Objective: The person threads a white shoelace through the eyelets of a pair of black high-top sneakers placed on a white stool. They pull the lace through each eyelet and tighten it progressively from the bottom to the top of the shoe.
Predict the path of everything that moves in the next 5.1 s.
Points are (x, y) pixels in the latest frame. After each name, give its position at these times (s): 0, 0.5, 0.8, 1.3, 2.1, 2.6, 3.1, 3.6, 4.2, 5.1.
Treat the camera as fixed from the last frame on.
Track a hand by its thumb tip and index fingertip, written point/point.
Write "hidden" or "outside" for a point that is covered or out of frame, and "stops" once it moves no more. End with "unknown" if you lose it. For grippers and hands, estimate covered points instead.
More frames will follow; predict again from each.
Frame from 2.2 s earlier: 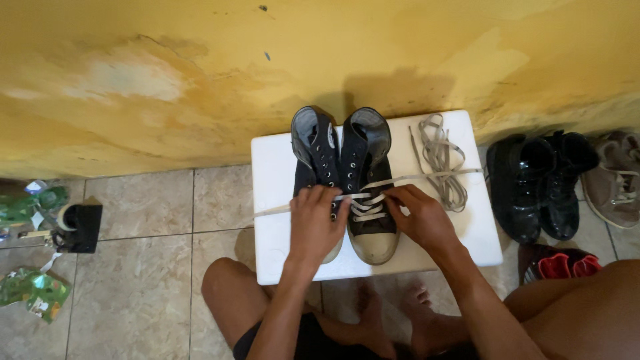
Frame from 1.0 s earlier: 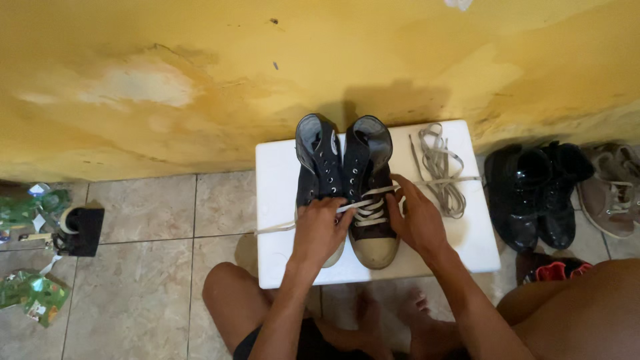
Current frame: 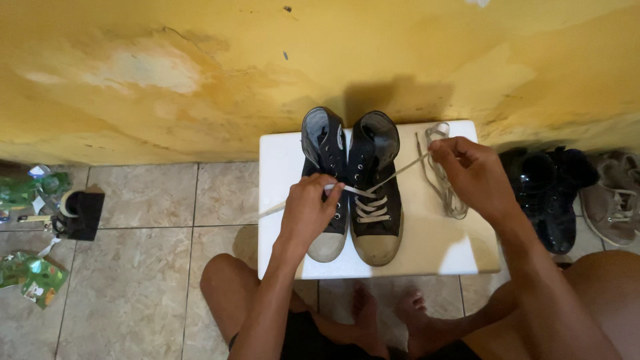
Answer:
white shoelace: (370, 197) (371, 198) (370, 200) (368, 199) (370, 199) (406, 185) (380, 198) (376, 189) (372, 184) (382, 187)
left hand: (339, 187)/(335, 185) (358, 199)/(355, 187) (351, 197)/(349, 194) (329, 188)/(331, 179) (356, 199)/(355, 184) (431, 187)/(431, 181) (457, 155)/(445, 177) (409, 116)/(413, 135) (398, 116)/(403, 131) (370, 199)/(366, 201)
right hand: (437, 151)/(433, 153) (389, 190)/(386, 171) (389, 191)/(395, 192) (430, 159)/(425, 152) (426, 171)/(426, 152) (450, 183)/(448, 166) (459, 178)/(471, 149) (469, 177)/(469, 165) (517, 191)/(515, 200) (398, 190)/(392, 186)

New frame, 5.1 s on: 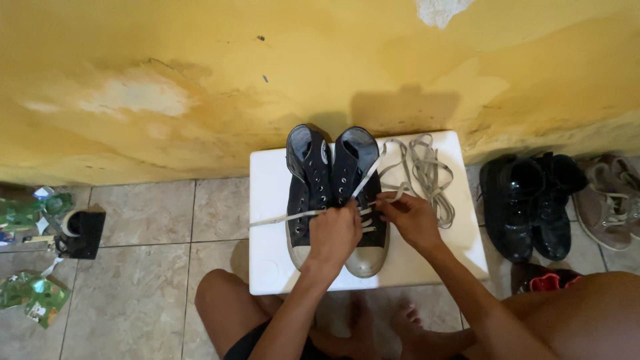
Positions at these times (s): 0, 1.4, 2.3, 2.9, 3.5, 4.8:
white shoelace: (368, 200) (357, 202) (359, 205) (353, 210) (354, 212) (358, 211)
left hand: (356, 212)/(353, 214) (209, 240)/(209, 239) (339, 212)/(336, 213) (241, 246)/(239, 248) (338, 215)/(335, 217) (272, 223)/(275, 213)
right hand: (384, 203)/(379, 199) (377, 208)/(389, 182) (411, 188)/(411, 178) (384, 197)/(383, 187) (376, 205)/(374, 187) (456, 163)/(447, 168)

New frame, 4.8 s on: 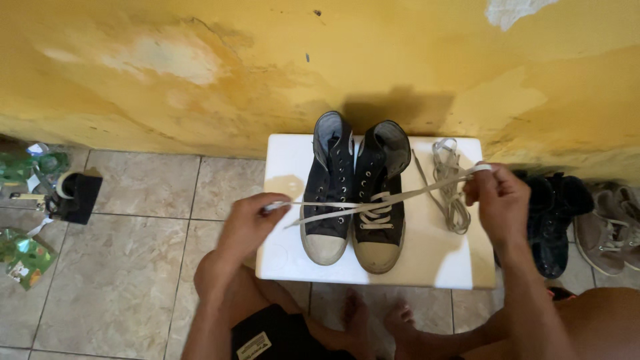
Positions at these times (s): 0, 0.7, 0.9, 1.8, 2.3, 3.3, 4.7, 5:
white shoelace: (375, 206) (363, 205) (360, 205) (358, 210) (366, 218) (370, 208) (358, 202) (371, 202)
left hand: (286, 209)/(289, 199) (275, 258)/(273, 257) (292, 263)/(292, 254) (310, 249)/(308, 240) (372, 199)/(371, 199) (371, 186)/(345, 197) (296, 217)/(303, 204) (217, 212)/(217, 203)
right hand: (478, 168)/(468, 172) (309, 106)/(298, 88) (280, 139)/(251, 122) (373, 211)/(372, 200) (381, 224)/(381, 211) (380, 222)/(387, 206) (364, 210)/(368, 202) (398, 203)/(405, 202)

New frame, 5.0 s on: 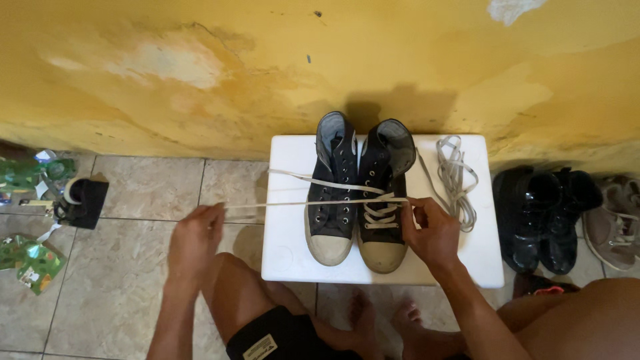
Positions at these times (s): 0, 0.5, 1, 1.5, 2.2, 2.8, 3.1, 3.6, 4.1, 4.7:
white shoelace: (375, 202) (374, 208) (370, 217) stops
left hand: (223, 214)/(222, 204) (177, 234)/(172, 230) (161, 226)/(157, 216) (347, 219)/(344, 209) (346, 224)/(344, 211) (346, 216)/(344, 199) (345, 215)/(344, 199) (351, 211)/(349, 197) (349, 213)/(345, 200) (352, 213)/(348, 203)
right hand: (403, 203)/(410, 202) (402, 208)/(413, 215) (389, 220)/(402, 227) (381, 188)/(377, 179) (375, 196)/(375, 190) (371, 206)/(371, 195) (372, 205)/(372, 196) (377, 199)/(372, 194) (367, 202)/(373, 200) (382, 193)/(375, 191)

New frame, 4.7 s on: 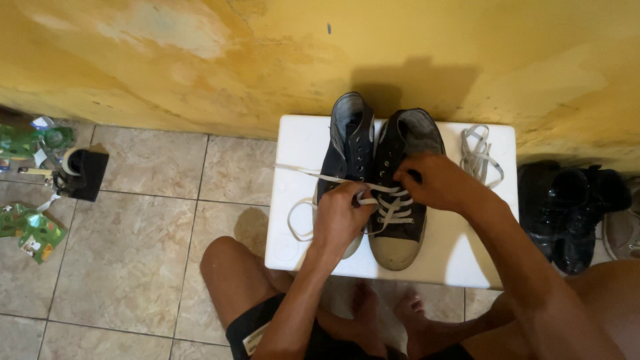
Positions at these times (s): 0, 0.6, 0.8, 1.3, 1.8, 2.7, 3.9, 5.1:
white shoelace: (388, 206) (390, 208) (394, 200) (397, 196) (393, 198) (398, 194) (398, 188) (418, 189)
left hand: (372, 200)/(368, 189) (375, 195)/(377, 184) (375, 198)/(376, 185) (378, 191)/(380, 185) (376, 188)/(376, 177) (382, 193)/(380, 188) (396, 196)/(379, 173) (425, 126)/(426, 135)
right hand: (404, 180)/(397, 178) (395, 189)/(394, 182) (427, 163)/(427, 156) (535, 136)/(537, 119) (400, 176)/(402, 172) (498, 137)/(508, 120) (450, 160)/(455, 158) (528, 180)/(530, 163)

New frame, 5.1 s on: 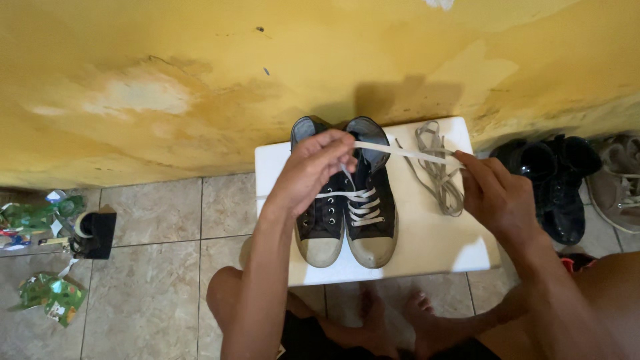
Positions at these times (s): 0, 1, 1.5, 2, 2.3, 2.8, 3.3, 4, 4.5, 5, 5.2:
white shoelace: (362, 196) (375, 200) (369, 200) (365, 200) (365, 199) (371, 202) (369, 201) (359, 193) stops
left hand: (348, 139)/(354, 146) (375, 192)/(364, 183) (367, 175)/(357, 191) (368, 177)/(359, 194) (360, 179)/(365, 174) (369, 197)/(363, 194) (360, 183)/(360, 184) (169, 180)/(167, 185) (339, 193)/(331, 182) (313, 187)/(310, 185) (296, 182)/(294, 182)
right hand: (465, 167)/(459, 152) (486, 207)/(482, 207) (396, 188)/(393, 185) (388, 184)/(386, 181) (381, 185)/(384, 182) (378, 185)/(381, 180) (377, 186)/(380, 180) (373, 191)/(383, 175) (380, 187)/(379, 170) stops

